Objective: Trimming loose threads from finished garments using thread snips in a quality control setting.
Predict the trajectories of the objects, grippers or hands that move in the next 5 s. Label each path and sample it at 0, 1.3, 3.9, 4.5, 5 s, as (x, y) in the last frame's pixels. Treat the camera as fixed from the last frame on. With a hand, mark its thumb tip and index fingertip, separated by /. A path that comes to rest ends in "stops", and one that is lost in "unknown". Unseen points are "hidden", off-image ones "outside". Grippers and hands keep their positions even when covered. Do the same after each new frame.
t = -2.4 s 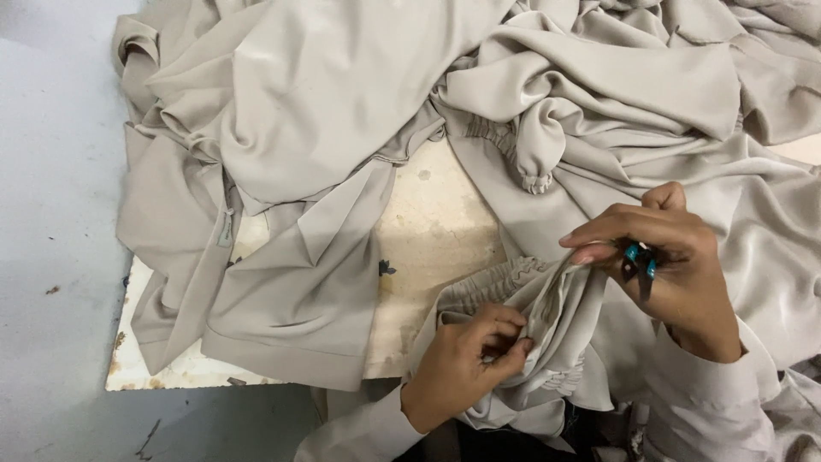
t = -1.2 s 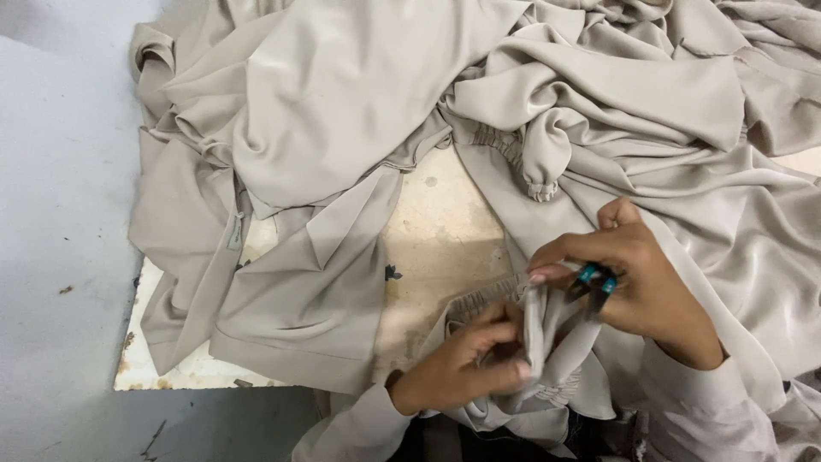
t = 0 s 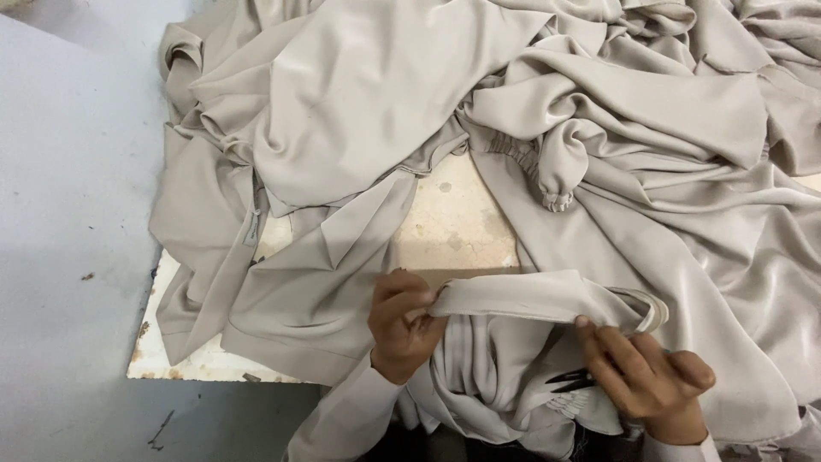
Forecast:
teal and black thread snips: (575, 380) (573, 360) hidden hidden hidden
beige garment with elastic waistband: (526, 340) (565, 342) outside (795, 440) (795, 440)
beige satin garment: (635, 148) (635, 148) (657, 177) (684, 249) (704, 360)
left hand: (448, 296)/(427, 299) (514, 336)/(530, 357) (597, 246)/(613, 191) (483, 311)/(514, 231) (576, 414)/(622, 337)
right hand: (587, 316)/(585, 331) (569, 359)/(577, 350) outside outside unknown

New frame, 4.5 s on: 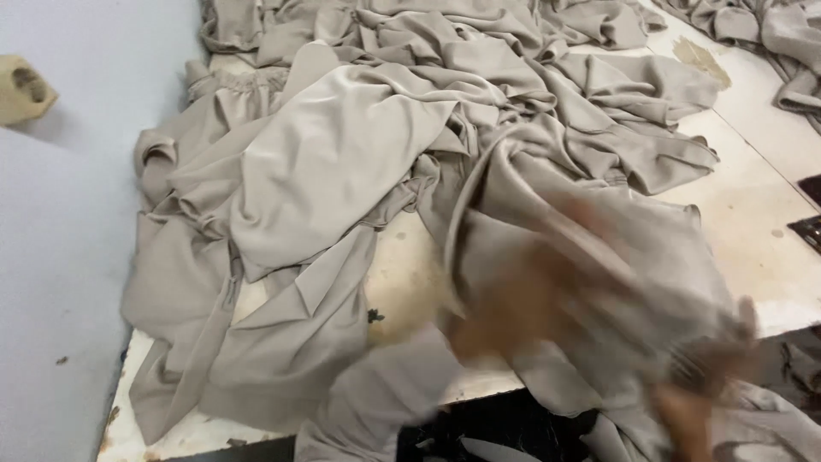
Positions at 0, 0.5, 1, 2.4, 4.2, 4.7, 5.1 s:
teal and black thread snips: hidden hidden hidden (530, 301) hidden (513, 203) (556, 241)
beige satin garment: (584, 257) (604, 317) (488, 242) (478, 231) (409, 191) (448, 195) (463, 197)
left hand: (445, 320)/(456, 251) (535, 399)/(550, 320) (275, 206)/(253, 188) (344, 296)/(352, 281) (130, 102)/(164, 118) (457, 229)/(447, 222) (482, 262)/(449, 251)

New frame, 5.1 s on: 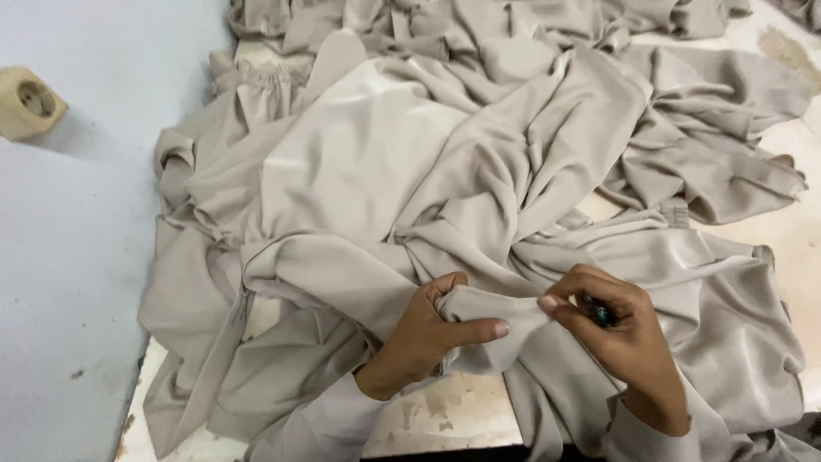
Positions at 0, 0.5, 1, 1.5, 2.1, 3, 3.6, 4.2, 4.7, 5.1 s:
teal and black thread snips: (597, 311) (542, 325) (536, 338) (531, 369) (546, 377) (492, 361) (577, 369) (542, 358) (562, 358) (558, 357)
beige satin garment: (488, 244) (494, 242) (490, 247) (484, 272) (475, 266) (453, 253) (477, 254) (487, 252) stops
left hand: (504, 330)/(466, 309) (505, 328)/(468, 314) (513, 358)/(488, 335) (507, 394)/(475, 360) (479, 386)/(437, 371) (456, 372)/(421, 363) (497, 375)/(476, 336) (504, 377)/(479, 351) (486, 368)/(471, 330) (486, 379)/(469, 344)
right hand: (543, 304)/(547, 304) (532, 327)/(539, 308) (539, 341)/(547, 328) (540, 370)/(546, 362) (519, 371)/(514, 352) (489, 364)/(499, 341) (551, 374)/(567, 343) (555, 358)/(553, 347) (554, 361)/(562, 344) (543, 361)/(548, 347)

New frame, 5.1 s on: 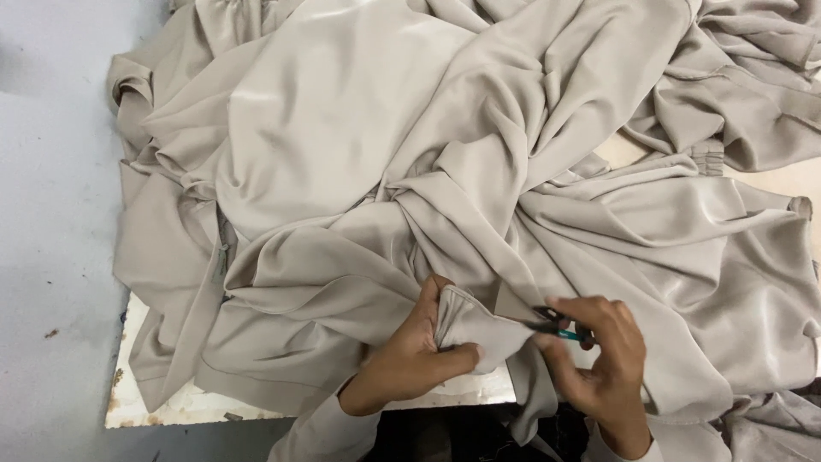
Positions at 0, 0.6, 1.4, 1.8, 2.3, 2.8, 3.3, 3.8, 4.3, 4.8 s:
teal and black thread snips: (559, 326) (537, 336) (524, 338) (522, 337) (520, 340) (512, 338) (535, 380) (556, 348) (548, 339) (535, 342)
left hand: (478, 347)/(461, 308) (483, 312)/(453, 303) (474, 316)/(466, 300) (475, 317)/(472, 301) (477, 325)/(488, 293) (479, 327)/(491, 292) (489, 342)/(499, 296) (494, 340)/(492, 293) (485, 321)/(457, 265) (488, 330)/(461, 270)
right hand: (543, 330)/(549, 315) (536, 337)/(547, 321) (532, 340)/(538, 323) (539, 339)/(539, 330) (528, 345)/(536, 327) (536, 344)/(530, 333) (536, 347)/(519, 336) (531, 339)/(523, 329) (532, 338)/(548, 324) (534, 337)/(544, 332)

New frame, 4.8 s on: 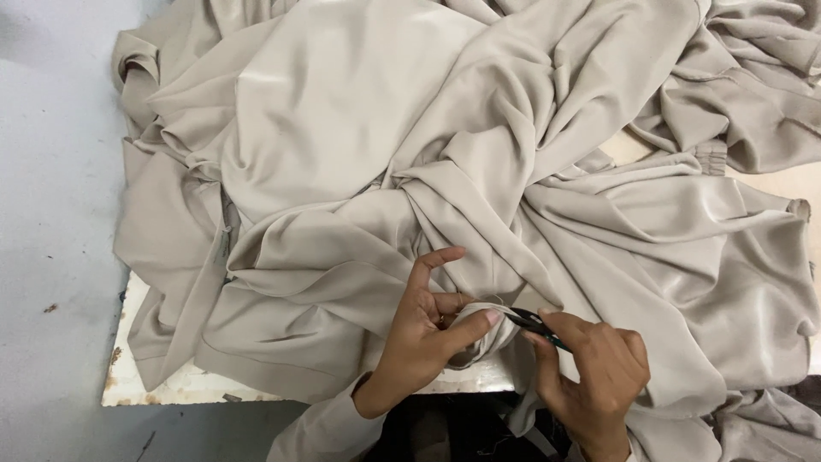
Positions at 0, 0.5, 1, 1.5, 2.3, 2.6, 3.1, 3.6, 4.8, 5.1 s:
teal and black thread snips: (539, 327) (534, 329) (556, 396) (543, 350) (534, 356) (549, 345) (626, 339) (602, 334) (631, 359) (657, 367)
beige satin garment: (488, 203) (488, 205) (488, 203) (486, 209) (483, 213) (484, 213) (495, 220) (496, 220) (497, 241) (501, 239)
left hand: (493, 314)/(467, 255) (502, 322)/(472, 260) (489, 321)/(492, 315) (481, 351)/(481, 357) (489, 351)/(483, 365) (507, 342)/(490, 338) (487, 329)/(480, 313) (526, 340)/(513, 335) (322, 232)/(323, 194) (570, 369)/(559, 319)
right hand: (537, 323)/(548, 318) (536, 326)/(546, 325) (517, 375)/(517, 378) (531, 346)/(545, 333) (529, 353)/(542, 344) (525, 352)/(543, 326) (597, 334)/(616, 355) (565, 328)/(583, 278) (584, 332)/(585, 322) (601, 336)/(603, 326)

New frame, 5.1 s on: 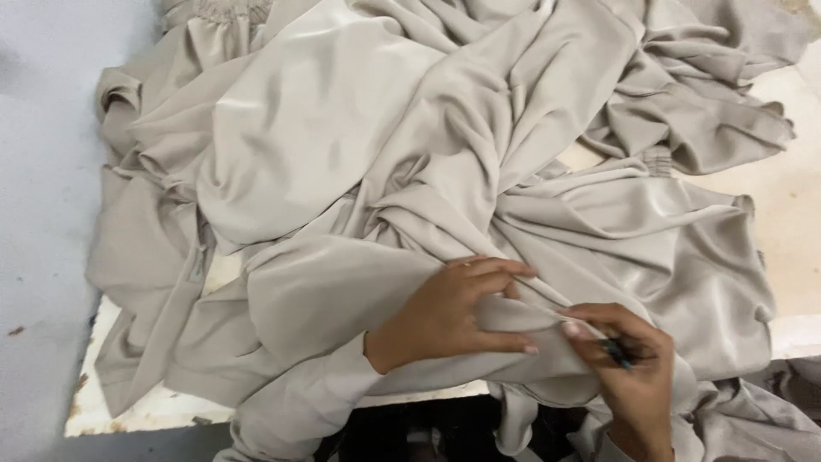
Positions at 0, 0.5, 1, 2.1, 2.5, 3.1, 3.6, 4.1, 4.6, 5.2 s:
teal and black thread snips: (616, 350) (621, 321) (538, 295) (560, 313) (541, 320) (558, 292) (523, 284) (515, 280) (604, 311) (581, 343)
beige satin garment: (462, 237) (474, 225) (470, 223) (466, 223) (466, 225) (466, 222) (464, 221) (464, 223) (467, 230) (485, 226)
left hand: (529, 353)/(519, 308) (508, 281)/(500, 257) (500, 284)/(472, 266) (495, 295)/(482, 294) (498, 288)/(454, 282) (494, 285)/(469, 267) (495, 292)/(469, 272) (496, 296)/(475, 272) (451, 276)/(450, 255) (494, 315)/(511, 303)
right hand: (562, 326)/(564, 316) (595, 301)/(600, 286) (538, 296)/(541, 281) (553, 319)/(539, 294) (537, 328)/(527, 302) (529, 298)/(549, 271) (525, 284)/(533, 274) (525, 285)/(529, 276) (582, 302)/(571, 296) (553, 340)/(551, 332)

